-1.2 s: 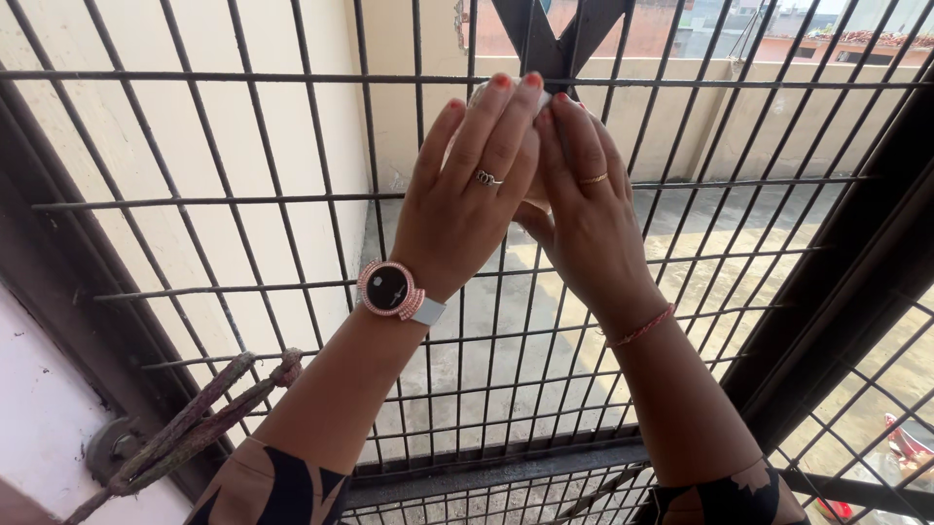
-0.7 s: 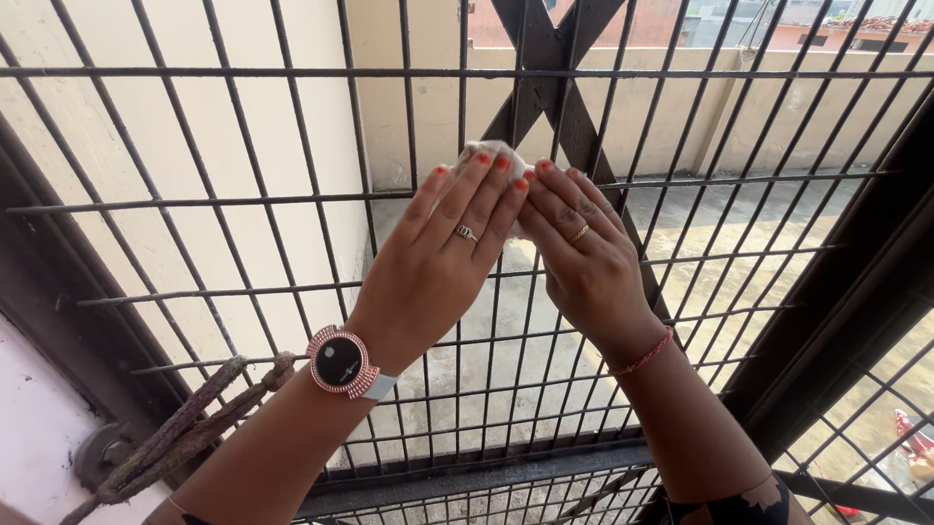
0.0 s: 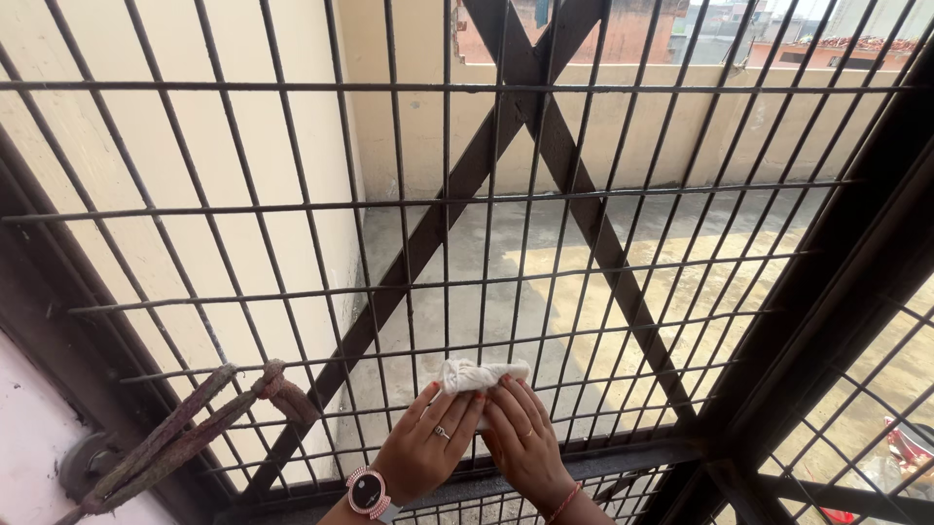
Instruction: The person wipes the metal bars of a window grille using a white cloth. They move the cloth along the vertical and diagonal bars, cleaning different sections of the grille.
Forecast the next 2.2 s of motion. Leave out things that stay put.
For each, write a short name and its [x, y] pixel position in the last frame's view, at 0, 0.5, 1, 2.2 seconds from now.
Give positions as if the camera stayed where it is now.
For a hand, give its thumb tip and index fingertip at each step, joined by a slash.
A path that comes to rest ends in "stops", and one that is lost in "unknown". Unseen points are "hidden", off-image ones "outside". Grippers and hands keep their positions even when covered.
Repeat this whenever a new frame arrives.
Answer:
white cloth: [480, 376] [639, 161] [592, 299] hidden
left hand: [472, 432]/[479, 401] [618, 151]/[633, 101] [577, 335]/[582, 312] [706, 203]/[725, 158]
right hand: [484, 422]/[489, 396] [660, 136]/[635, 105] [593, 330]/[574, 312] [688, 207]/[705, 170]

